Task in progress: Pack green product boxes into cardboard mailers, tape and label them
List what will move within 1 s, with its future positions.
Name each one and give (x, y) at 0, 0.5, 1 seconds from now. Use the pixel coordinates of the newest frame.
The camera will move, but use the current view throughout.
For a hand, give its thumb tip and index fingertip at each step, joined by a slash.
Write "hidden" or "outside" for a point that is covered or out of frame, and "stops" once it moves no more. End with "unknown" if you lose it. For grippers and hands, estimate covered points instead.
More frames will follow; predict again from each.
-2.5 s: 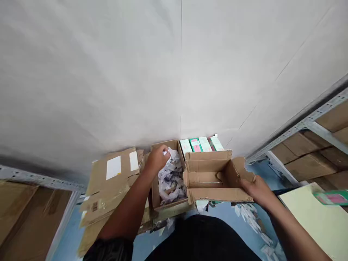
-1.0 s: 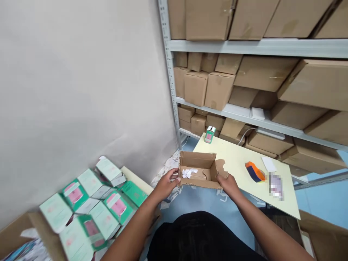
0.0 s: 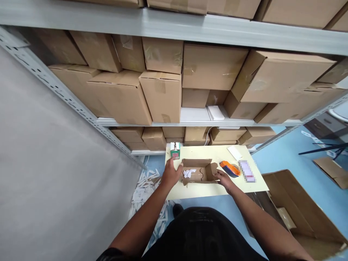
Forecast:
left hand: (181, 164)/(177, 158) (178, 149)/(174, 143) (165, 147)/(161, 145)
right hand: (214, 175)/(213, 171) (227, 179)/(225, 176) (217, 166)/(215, 165)

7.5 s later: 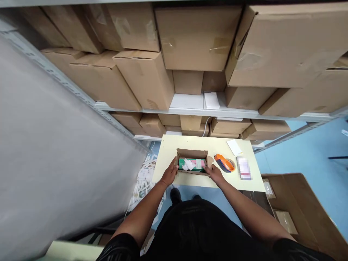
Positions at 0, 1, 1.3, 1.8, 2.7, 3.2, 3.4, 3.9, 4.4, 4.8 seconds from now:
orange and blue tape dispenser: (224, 163) (224, 163) (224, 163) (224, 163) (221, 162) (224, 159) (220, 158) (192, 161) stops
left hand: (178, 165)/(177, 157) (178, 156)/(180, 151) (183, 154)/(179, 151) (182, 152)/(179, 152) (185, 163)/(189, 161) (184, 166)/(189, 162) (184, 166)/(188, 162) (182, 155)/(184, 160) (173, 157)/(175, 159) (173, 157)/(176, 159)
right hand: (205, 165)/(207, 169) (203, 169)/(206, 161) (203, 167)/(207, 160) (203, 167)/(206, 156) (220, 164)/(224, 161) (224, 159)/(226, 159) (222, 154)/(222, 156) (191, 157)/(195, 160) (188, 158)/(194, 158) (188, 158)/(193, 158)

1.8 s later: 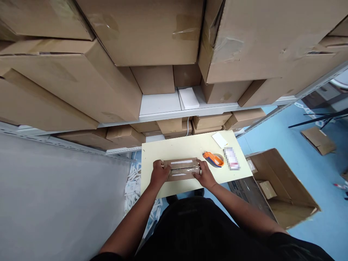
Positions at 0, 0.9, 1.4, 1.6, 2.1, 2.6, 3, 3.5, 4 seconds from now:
orange and blue tape dispenser: (213, 159) (211, 159) (213, 157) (210, 160) (181, 171) (178, 171) stops
left hand: (169, 165)/(166, 164) (175, 174)/(178, 171) (175, 179)/(179, 172) (175, 178)/(178, 172) (170, 169)/(173, 173) (159, 172)/(163, 173) (160, 171)/(164, 173) (171, 183)/(169, 165) (177, 184)/(172, 164)
right hand: (195, 174)/(196, 161) (211, 163)/(213, 159) (214, 159)/(216, 157) (212, 158)/(212, 159) (180, 169)/(185, 170) (177, 171)/(184, 168) (177, 170)/(183, 168) (177, 171)/(183, 169) (177, 168)/(184, 165)

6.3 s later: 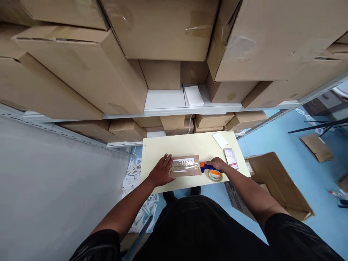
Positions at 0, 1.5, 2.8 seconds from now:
small brown cardboard mailer: (184, 166) (186, 159) (193, 153)
orange and blue tape dispenser: (212, 170) (217, 162) (220, 171)
left hand: (175, 178)/(173, 158) (172, 163)/(173, 164) (219, 158)/(214, 163)
right hand: (205, 162)/(211, 167) (196, 156)/(199, 158) (222, 175)/(223, 177)

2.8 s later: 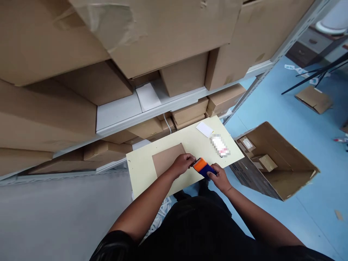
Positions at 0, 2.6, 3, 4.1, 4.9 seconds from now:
orange and blue tape dispenser: (204, 168) (195, 184) (193, 162) hidden (189, 168)
left hand: (197, 156)/(195, 162) (174, 177)/(164, 160) (179, 185)/(174, 167) (178, 186)/(173, 167) (182, 176)/(168, 162)
right hand: (208, 171)/(210, 173) (193, 172)/(191, 180) (194, 155)/(189, 160) unknown

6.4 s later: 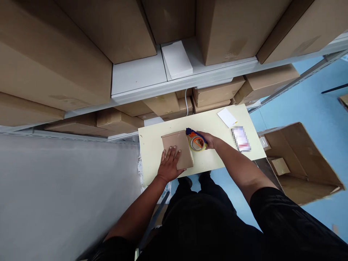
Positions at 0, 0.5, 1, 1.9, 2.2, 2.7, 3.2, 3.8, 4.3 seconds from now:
orange and blue tape dispenser: (197, 140) (212, 182) (210, 177) (205, 181) (208, 175) (217, 150) (160, 77) (154, 72) (151, 71)
right hand: (197, 131)/(197, 138) (211, 170)/(206, 175) (206, 165)/(206, 172) (197, 167)/(204, 170) (203, 167)/(210, 174) (220, 147)/(224, 157) (145, 81)/(165, 82) (137, 81)/(152, 79) (202, 159)/(196, 167)

